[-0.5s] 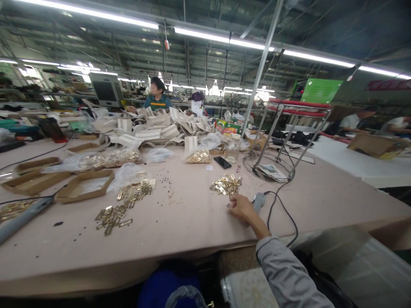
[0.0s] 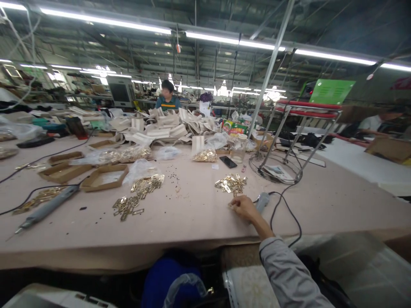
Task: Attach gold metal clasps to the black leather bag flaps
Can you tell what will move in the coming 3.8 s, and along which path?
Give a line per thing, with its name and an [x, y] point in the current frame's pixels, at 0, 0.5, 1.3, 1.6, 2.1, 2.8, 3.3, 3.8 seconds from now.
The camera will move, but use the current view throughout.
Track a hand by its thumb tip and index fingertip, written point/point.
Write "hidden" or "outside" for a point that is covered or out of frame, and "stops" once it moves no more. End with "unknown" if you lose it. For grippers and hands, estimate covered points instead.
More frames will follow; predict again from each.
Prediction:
gold metal clasp: [231, 204] [220, 236] outside outside outside outside outside outside
right hand: [232, 208]/[232, 208] [221, 238]/[221, 236] outside outside outside outside outside outside

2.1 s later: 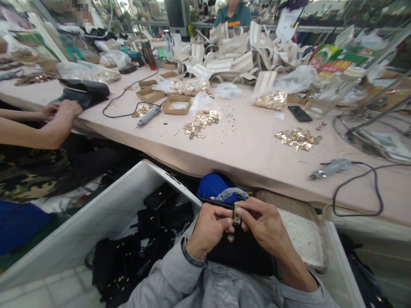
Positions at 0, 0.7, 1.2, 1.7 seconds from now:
black leather bag: [236, 245] [235, 249] [236, 251] [237, 254]
gold metal clasp: [237, 214] [236, 221] [238, 226] [240, 227]
left hand: [235, 223]/[243, 221] [238, 228]/[244, 225] [242, 224]/[243, 229] [246, 226]/[248, 228]
right hand: [237, 208]/[234, 208] [236, 212]/[235, 217] [238, 216]/[235, 220] [241, 216]/[238, 221]

